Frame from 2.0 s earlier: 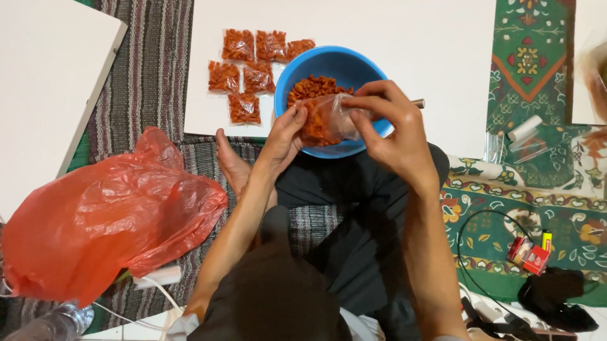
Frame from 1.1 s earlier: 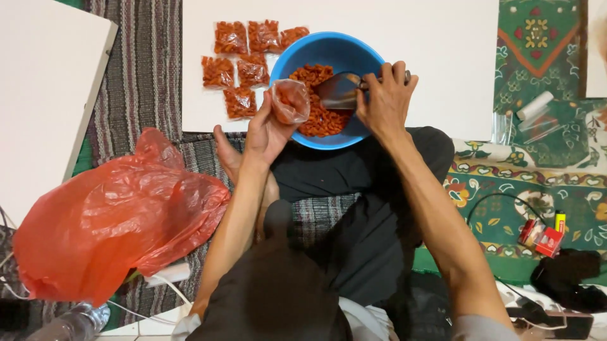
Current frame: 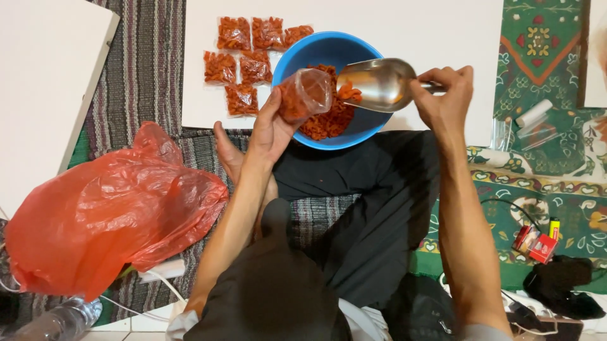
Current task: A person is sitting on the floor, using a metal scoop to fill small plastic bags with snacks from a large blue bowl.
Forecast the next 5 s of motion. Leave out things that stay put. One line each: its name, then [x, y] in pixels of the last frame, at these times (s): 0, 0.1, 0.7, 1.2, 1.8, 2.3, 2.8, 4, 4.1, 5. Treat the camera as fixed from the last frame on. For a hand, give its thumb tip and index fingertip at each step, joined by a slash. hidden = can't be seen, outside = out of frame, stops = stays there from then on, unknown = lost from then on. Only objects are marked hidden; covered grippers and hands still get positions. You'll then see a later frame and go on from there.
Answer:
metal scoop: [387, 85] [405, 76] [422, 66] [417, 66] [390, 78] [366, 97] stops
small clear plastic bag of snacks: [304, 96] [312, 94] [329, 101] [331, 103] [324, 97] [333, 109] [336, 103] [328, 104] [327, 105] [329, 110]
left hand: [278, 82]/[295, 76] [281, 90]/[299, 78] [300, 99]/[317, 89] [303, 97]/[323, 89] [297, 90]/[317, 89] [306, 99]/[320, 94] [318, 102]/[332, 91] [320, 110]/[319, 91] [318, 111]/[318, 92] [319, 114]/[324, 97]
right hand: [411, 87]/[418, 84] [436, 74]/[439, 71] [451, 50]/[465, 54] [443, 45]/[455, 59] [401, 94]/[416, 79] [319, 113]/[348, 66] [330, 91]/[319, 72] [336, 126]/[352, 84] [360, 108]/[373, 71] [378, 89]/[382, 78]

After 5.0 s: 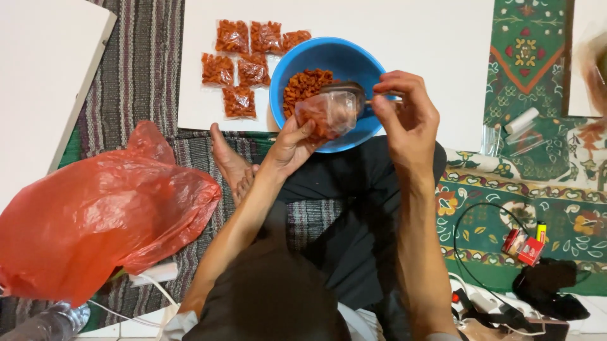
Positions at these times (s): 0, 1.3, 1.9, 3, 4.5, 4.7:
metal scoop: [358, 99] [348, 105] [333, 104] [344, 99] [343, 108] [340, 108]
small clear plastic bag of snacks: [324, 115] [278, 98] [277, 96] [281, 93] [280, 100] [278, 100]
left hand: [315, 118]/[319, 101] [259, 96]/[273, 98] [257, 91]/[271, 93] [262, 97]/[272, 85] [260, 97]/[266, 94] [261, 97]/[267, 96]
right hand: [374, 93]/[377, 83] [359, 101]/[368, 97] [332, 103]/[318, 95] [354, 89]/[338, 79] [358, 99]/[344, 86] [354, 102]/[344, 87]

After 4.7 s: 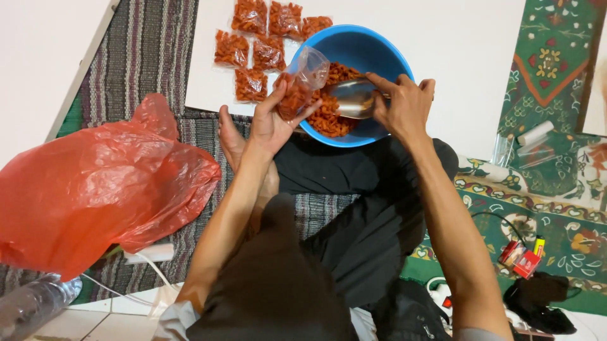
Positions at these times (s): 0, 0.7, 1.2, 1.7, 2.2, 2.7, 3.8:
metal scoop: [360, 99] [385, 89] [429, 53] [424, 60] [420, 61] [423, 66] [384, 92]
small clear plastic bag of snacks: [301, 84] [303, 83] [330, 90] [332, 96] [332, 97] [333, 98] [352, 105]
left hand: [283, 79]/[288, 78] [283, 77]/[288, 77] [314, 90]/[322, 76] [318, 95]/[328, 81] [317, 97]/[326, 82] [316, 96]/[329, 81] [338, 107]/[347, 103]
right hand: [375, 95]/[367, 78] [404, 87]/[401, 68] [472, 29]/[464, 6] [467, 29]/[461, 9] [460, 29]/[450, 11] [463, 38]/[455, 15] [342, 104]/[331, 82]

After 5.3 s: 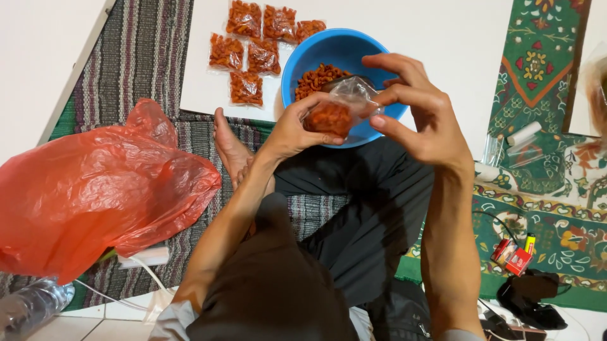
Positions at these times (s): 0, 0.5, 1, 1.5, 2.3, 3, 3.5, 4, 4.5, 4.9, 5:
metal scoop: [365, 87] [365, 87] [353, 93] [353, 95] [396, 85] [424, 69] [415, 73] [395, 73] [379, 106] stops
small clear plastic bag of snacks: [340, 111] [316, 90] [298, 85] [282, 76] [303, 84] [325, 109] [322, 110] [300, 87] [333, 104] stops
left hand: [339, 144]/[339, 104] [321, 128]/[315, 83] [305, 118]/[295, 84] [296, 112]/[285, 81] [306, 120]/[296, 83] [323, 138]/[322, 102] [323, 138]/[322, 97] [313, 126]/[311, 89] [334, 142]/[330, 97] [333, 140]/[331, 94] [333, 138]/[332, 91]
right hand: [369, 125]/[365, 114] [391, 63]/[386, 59] [363, 84]/[369, 78] [369, 89]/[373, 85] [417, 83]/[425, 73] [454, 51]/[468, 51] [455, 41]/[456, 45] [413, 82]/[425, 66] [331, 150]/[345, 82] [330, 114]/[330, 95] [339, 108]/[336, 91]

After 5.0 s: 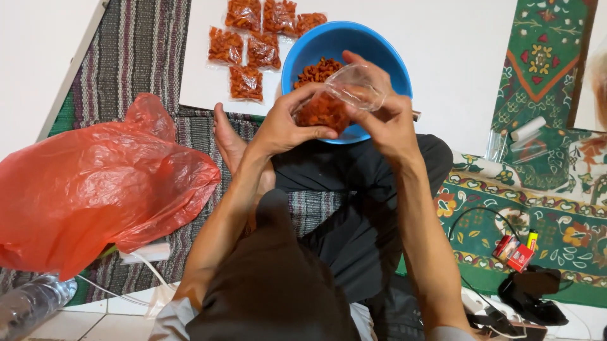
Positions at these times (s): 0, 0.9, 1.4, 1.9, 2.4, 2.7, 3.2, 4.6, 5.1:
small clear plastic bag of snacks: [336, 102] [349, 113] [349, 124] [340, 95] [327, 114] [333, 113] [214, 70] [243, 66] [243, 66]
left hand: [335, 137]/[334, 89] [348, 134]/[350, 97] [342, 127]/[351, 120] [321, 99]/[329, 112] [316, 121]/[293, 49] [324, 137]/[329, 96] [213, 72]/[207, 74] unknown
right hand: [341, 106]/[337, 89] [338, 111]/[351, 90] [341, 122]/[346, 89] [323, 138]/[322, 133] [315, 139]/[316, 107] [324, 125]/[339, 82] [365, 130]/[393, 83] [427, 167]/[431, 152] [432, 168]/[435, 155]

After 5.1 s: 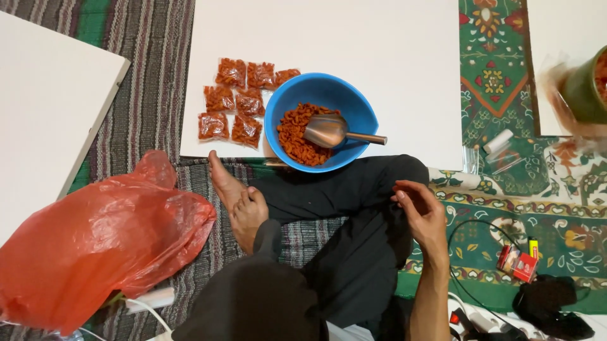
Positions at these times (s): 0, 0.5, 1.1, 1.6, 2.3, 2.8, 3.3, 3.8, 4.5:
empty small clear plastic bag: hidden hidden [274, 191] [326, 137] [307, 138] [316, 136] [315, 137] [311, 137] [317, 161]
right hand: [399, 193]/[400, 181] [396, 195]/[395, 184] [311, 212]/[321, 159] [345, 144]/[347, 143] [344, 145]/[347, 143] [315, 153]/[322, 161] [303, 165]/[312, 163] [320, 151]/[329, 155] [335, 148]/[339, 137]

